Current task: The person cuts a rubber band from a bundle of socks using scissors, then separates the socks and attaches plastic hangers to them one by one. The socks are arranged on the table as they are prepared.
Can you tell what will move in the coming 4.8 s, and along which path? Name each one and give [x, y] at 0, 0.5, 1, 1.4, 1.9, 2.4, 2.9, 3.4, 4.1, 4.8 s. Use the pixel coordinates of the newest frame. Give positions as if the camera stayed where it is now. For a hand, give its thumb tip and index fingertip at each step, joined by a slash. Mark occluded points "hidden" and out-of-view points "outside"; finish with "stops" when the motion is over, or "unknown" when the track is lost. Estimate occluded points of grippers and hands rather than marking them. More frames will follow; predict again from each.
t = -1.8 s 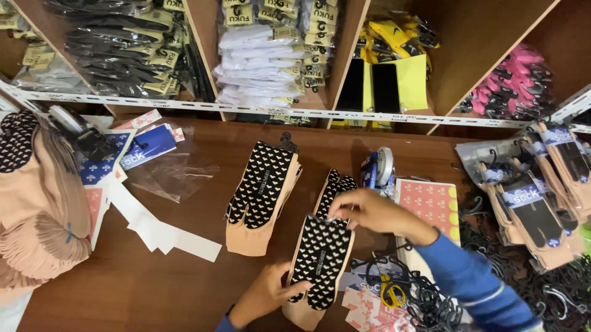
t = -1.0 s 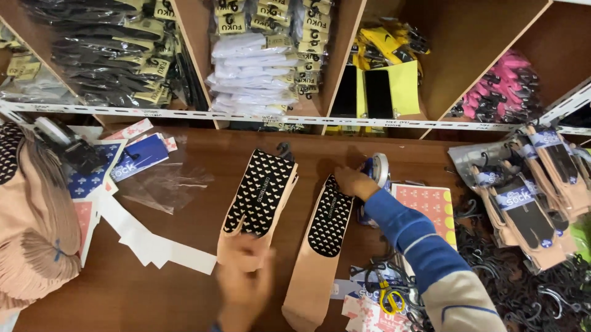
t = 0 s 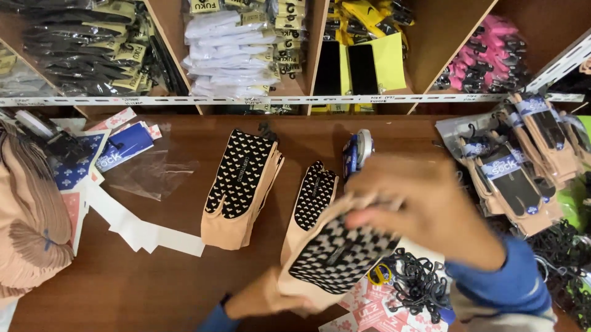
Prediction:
beige sock pair with black heart-patterned soles: [337, 258] [311, 215] [308, 252] [305, 262] [306, 266] [305, 266] [282, 225] [228, 185] [233, 186] [233, 186]
beige sock pair with black heart-patterned soles: [309, 210] [309, 210] [309, 210] [309, 210] [309, 210] [309, 210] [309, 210] [309, 210] [310, 230] [322, 234]
small black plastic hanger: hidden hidden hidden hidden [315, 206] [319, 214] [307, 155] [289, 144] [267, 132] [267, 132]
left hand: [310, 300]/[313, 274] [280, 330]/outside [293, 187]/[305, 206] [322, 221]/[319, 220] [310, 235]/[310, 233] [307, 240]/[285, 237] [248, 250]/[257, 227] [199, 200]/[198, 213] [199, 197]/[181, 191] [304, 216]/[315, 204]
right hand: [347, 210]/[347, 197] [313, 141]/[324, 142] [315, 273]/[311, 260] [372, 220]/[379, 213] [317, 205]/[312, 195] [320, 214]/[314, 220] [304, 149]/[291, 156] [224, 135]/[217, 102] [328, 192]/[334, 175] [362, 229]/[363, 169]

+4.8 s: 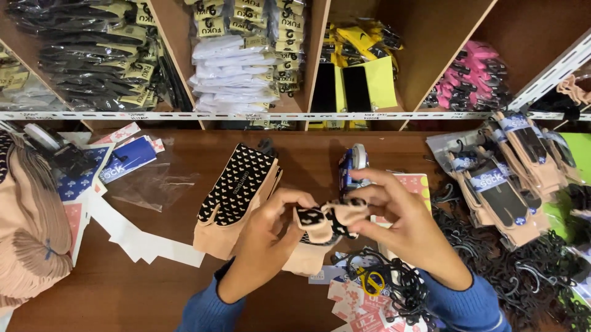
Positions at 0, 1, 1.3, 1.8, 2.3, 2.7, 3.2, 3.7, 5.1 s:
beige sock pair with black heart-patterned soles: [319, 235] [333, 193] [327, 210] [304, 242] [300, 266] [302, 263] [304, 284] [301, 284] [226, 194]
small black plastic hanger: hidden hidden hidden hidden hidden hidden [342, 255] [286, 218] hidden
left hand: [302, 219]/[312, 207] [317, 295]/[318, 268] [312, 325]/[315, 308] [288, 210]/[319, 230] [308, 224]/[310, 228] [307, 222]/[310, 225] [310, 243]/[299, 240] [297, 253]/[284, 255] [196, 213]/[194, 223]
right hand: [355, 230]/[355, 176] [335, 104]/[349, 95] [330, 96]/[332, 99] [304, 176]/[315, 166] [313, 298]/[308, 292] [295, 314]/[282, 293] [344, 261]/[348, 262] [292, 225]/[289, 221] [228, 153]/[230, 119]

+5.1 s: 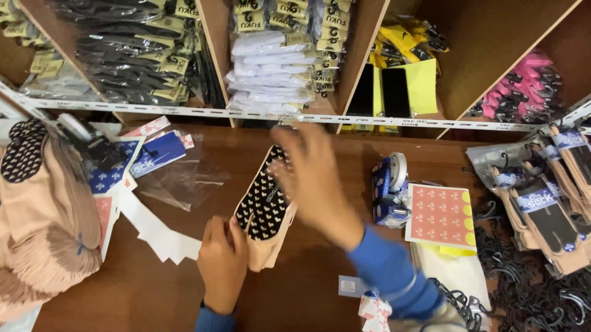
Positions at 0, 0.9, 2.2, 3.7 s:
beige sock pair with black heart-patterned soles: [265, 205] [303, 259] [224, 248] outside
stack of folded beige and black socks on hangers: [268, 212] [304, 263] [233, 254] [266, 282]
small black plastic hanger: hidden [315, 190] [249, 174] [312, 258]
left hand: [232, 223]/[229, 233] [279, 256]/[292, 247] [223, 254]/[219, 222] outside/[277, 330]
right hand: [274, 164]/[277, 127] [273, 272]/[275, 217] [278, 194]/[267, 183] outside/[334, 287]

